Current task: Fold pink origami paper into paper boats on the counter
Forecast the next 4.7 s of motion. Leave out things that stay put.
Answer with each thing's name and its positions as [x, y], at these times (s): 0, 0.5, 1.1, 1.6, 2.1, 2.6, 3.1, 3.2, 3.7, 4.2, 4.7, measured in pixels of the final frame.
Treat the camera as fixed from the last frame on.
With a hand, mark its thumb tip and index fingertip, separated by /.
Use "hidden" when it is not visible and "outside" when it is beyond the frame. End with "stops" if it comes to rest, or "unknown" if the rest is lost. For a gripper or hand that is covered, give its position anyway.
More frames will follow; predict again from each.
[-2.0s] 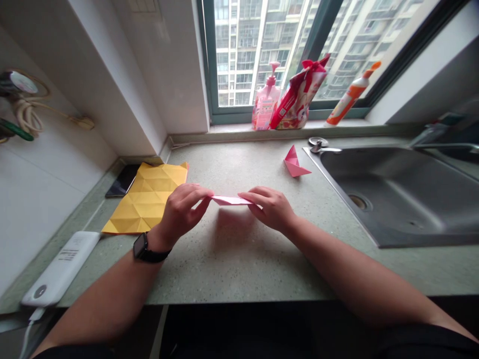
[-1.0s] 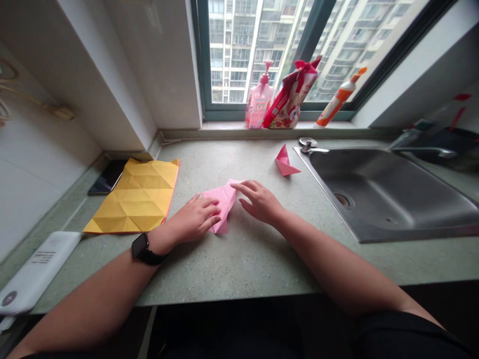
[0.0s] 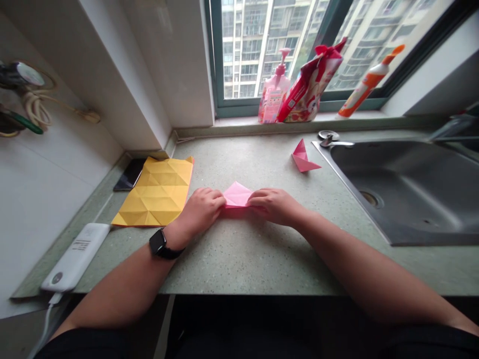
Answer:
left hand: [222, 207]/[223, 209] [217, 206]/[219, 211] [219, 199]/[219, 194] [213, 196]/[222, 192] [215, 200]/[223, 200] [234, 214]/[241, 206] stops
right hand: [252, 208]/[247, 212] [253, 208]/[244, 208] [255, 200]/[244, 193] [259, 196]/[245, 191] [261, 197]/[249, 198] [259, 194]/[250, 199] [253, 205]/[240, 206] [253, 205]/[240, 206] [262, 203]/[251, 206] [278, 191]/[270, 195] [255, 205]/[239, 204]

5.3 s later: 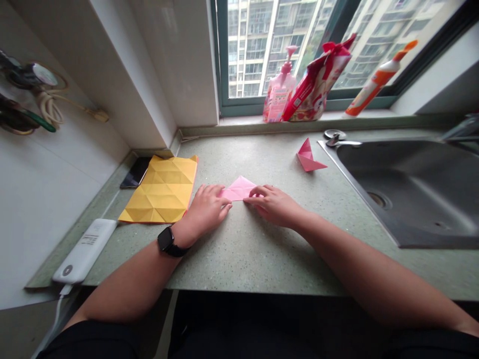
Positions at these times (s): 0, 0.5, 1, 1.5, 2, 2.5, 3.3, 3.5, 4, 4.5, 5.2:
pink origami paper sheet: [241, 190] [240, 191] [242, 190] [245, 190] [235, 182] [235, 188] [232, 193] [231, 196] [228, 199] [229, 199] [229, 203]
left hand: [230, 207]/[230, 205] [219, 202]/[214, 206] [230, 210]/[236, 202] [229, 212]/[234, 204] [228, 206]/[229, 195] [238, 218]/[242, 204] [236, 214]/[243, 207] [238, 217]/[244, 207] [242, 225]/[246, 214] [243, 223]/[248, 213] [249, 223]/[254, 208]
right hand: [255, 205]/[243, 204] [255, 205]/[243, 204] [255, 206]/[244, 205] [272, 208]/[274, 208] [260, 199]/[256, 193] [249, 212]/[240, 202] [252, 207]/[249, 209] [256, 199]/[254, 203] [255, 204]/[253, 208] [255, 199]/[249, 198] [253, 197]/[246, 193]

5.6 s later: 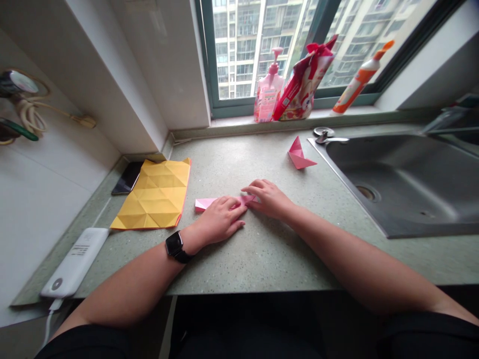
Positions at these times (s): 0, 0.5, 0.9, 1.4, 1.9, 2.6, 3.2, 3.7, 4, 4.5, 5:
pink origami paper sheet: [225, 204] [226, 204] [225, 204] [226, 204] [227, 203] [236, 204] [237, 198] [233, 194] [233, 192] stops
left hand: [245, 224]/[247, 211] [244, 224]/[246, 212] [244, 224]/[247, 212] [245, 224]/[248, 207] [244, 222]/[248, 209] [221, 216]/[217, 207] [216, 204]/[214, 208] [231, 209]/[233, 205] [231, 208]/[234, 203] [228, 209]/[233, 203] [228, 210]/[236, 208]
right hand: [246, 202]/[241, 194] [251, 197]/[248, 186] [258, 185]/[252, 180] [256, 203]/[247, 208] [266, 192]/[256, 195] [261, 196]/[251, 199] [250, 203]/[239, 201] [245, 209]/[236, 207] [245, 209]/[236, 209] [245, 214]/[233, 211] [242, 213]/[232, 210]

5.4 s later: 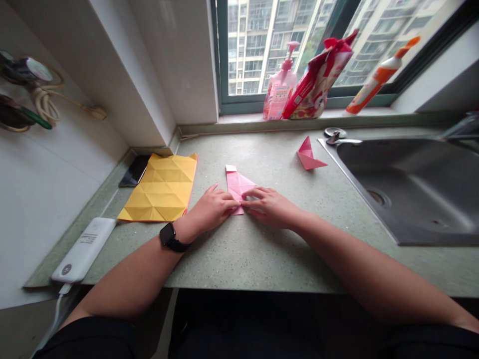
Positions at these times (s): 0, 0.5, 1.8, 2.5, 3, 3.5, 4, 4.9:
pink origami paper sheet: [238, 187] [238, 189] [238, 189] [243, 193] [243, 186] [247, 177] [246, 190] [240, 191]
left hand: [233, 210]/[239, 210] [232, 212]/[237, 215] [228, 212]/[233, 214] [238, 223]/[239, 210] [225, 194]/[228, 194] [226, 185]/[225, 190] [228, 199]/[230, 187] [242, 227]/[251, 209]
right hand: [248, 211]/[238, 208] [248, 211]/[238, 207] [256, 195]/[247, 182] [261, 186]/[254, 187] [259, 185]/[259, 175] [265, 179]/[264, 180] [267, 182]/[262, 179] [248, 203]/[240, 195]

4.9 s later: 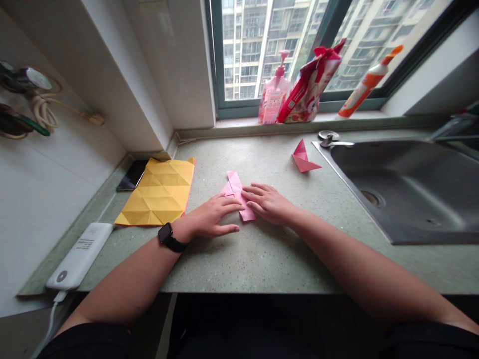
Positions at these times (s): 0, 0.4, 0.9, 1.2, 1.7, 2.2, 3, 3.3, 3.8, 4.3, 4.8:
pink origami paper sheet: [237, 193] [230, 191] [226, 193] [225, 196] [225, 197] [224, 199] [225, 199] [225, 200] [225, 200] [226, 200] [229, 202]
left hand: [239, 229]/[248, 212] [234, 216]/[237, 201] [234, 218]/[235, 206] [238, 222]/[238, 215] [238, 224]/[247, 208] [241, 224]/[247, 208] [241, 221]/[246, 210] [241, 222]/[247, 211] [240, 221]/[246, 211] [241, 223]/[246, 209] [228, 208]/[233, 196]
right hand: [245, 205]/[238, 198] [245, 210]/[238, 197] [249, 204]/[247, 205] [251, 201]/[250, 204] [252, 200]/[250, 203] [251, 197]/[251, 200] [245, 202]/[242, 189] [245, 202]/[245, 187] [252, 197]/[252, 185] [256, 192]/[252, 192] [251, 206]/[246, 208]

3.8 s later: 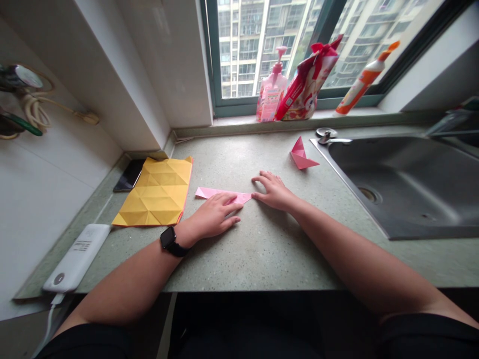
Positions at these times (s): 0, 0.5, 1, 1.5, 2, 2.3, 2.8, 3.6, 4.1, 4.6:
pink origami paper sheet: [224, 198] [224, 199] [227, 201] [229, 200] [235, 189] [234, 189] stops
left hand: [239, 220]/[245, 210] [239, 221]/[245, 208] [227, 206]/[232, 195] [210, 198]/[213, 198] [223, 207]/[223, 204] [224, 205]/[221, 209] [231, 204]/[229, 208] [229, 206]/[231, 208] [226, 215]/[229, 217] [225, 220]/[225, 223]
right hand: [250, 195]/[251, 183] [255, 190]/[250, 191] [249, 204]/[245, 207] [254, 196]/[252, 198] [246, 211]/[239, 210] [247, 208]/[240, 207] [243, 211]/[233, 204] [240, 214]/[231, 209] stops

